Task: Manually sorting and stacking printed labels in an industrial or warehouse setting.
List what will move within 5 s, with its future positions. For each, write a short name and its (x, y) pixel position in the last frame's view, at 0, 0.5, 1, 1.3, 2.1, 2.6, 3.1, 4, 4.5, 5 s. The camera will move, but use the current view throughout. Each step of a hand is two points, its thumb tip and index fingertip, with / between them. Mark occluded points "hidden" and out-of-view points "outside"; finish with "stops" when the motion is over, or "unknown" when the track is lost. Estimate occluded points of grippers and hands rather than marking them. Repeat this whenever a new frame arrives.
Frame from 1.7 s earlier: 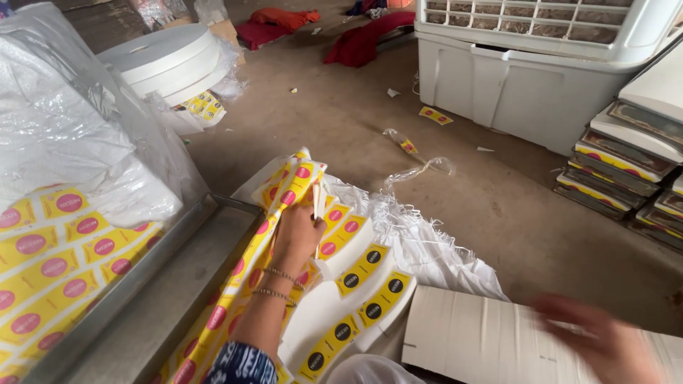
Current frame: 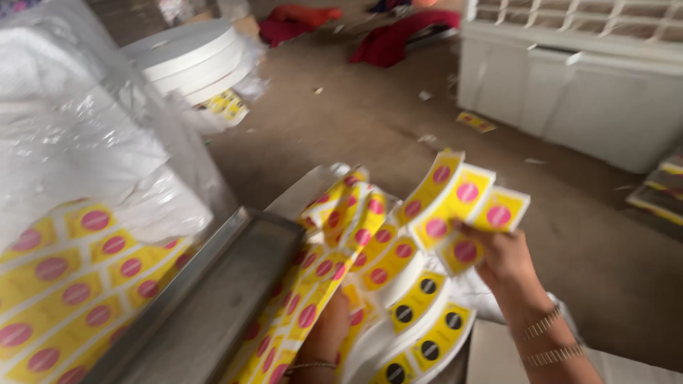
bundle of yellow and pink labels: (462, 208) (603, 339) outside outside outside outside outside outside outside outside
left hand: (321, 314)/(314, 294) (532, 341)/(535, 329) outside outside outside outside outside outside outside outside

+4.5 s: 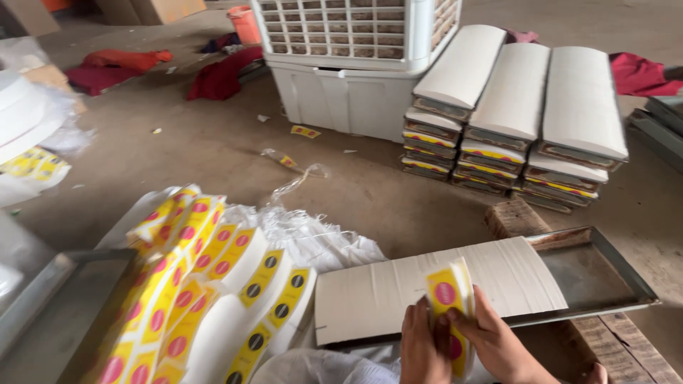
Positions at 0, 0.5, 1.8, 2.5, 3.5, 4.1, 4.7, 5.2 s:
bundle of yellow and pink labels: (451, 315) outside outside outside outside outside (575, 243) (541, 259)
left hand: (439, 316)/(423, 295) outside outside outside outside outside (412, 333)/(405, 310) (475, 310)/(470, 293)
right hand: (454, 315)/(456, 293) outside outside outside outside outside (579, 250)/(583, 246) (543, 261)/(550, 257)

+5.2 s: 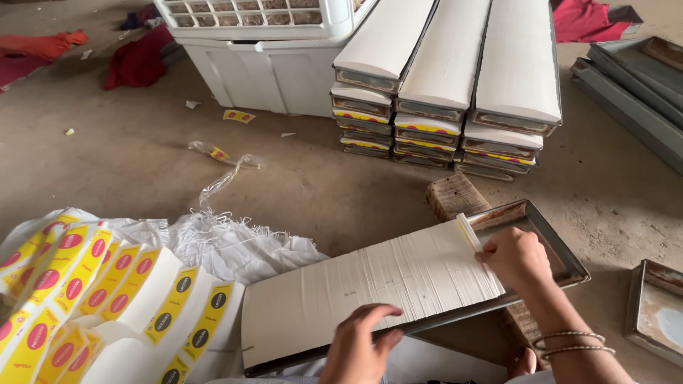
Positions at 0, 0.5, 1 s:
bundle of yellow and pink labels: (480, 254) (486, 262) (491, 265)
left hand: (401, 333)/(397, 313) (517, 299)/(472, 244) (513, 299)/(474, 240)
right hand: (482, 257)/(489, 250) (490, 243)/(483, 235) (491, 243)/(482, 234)

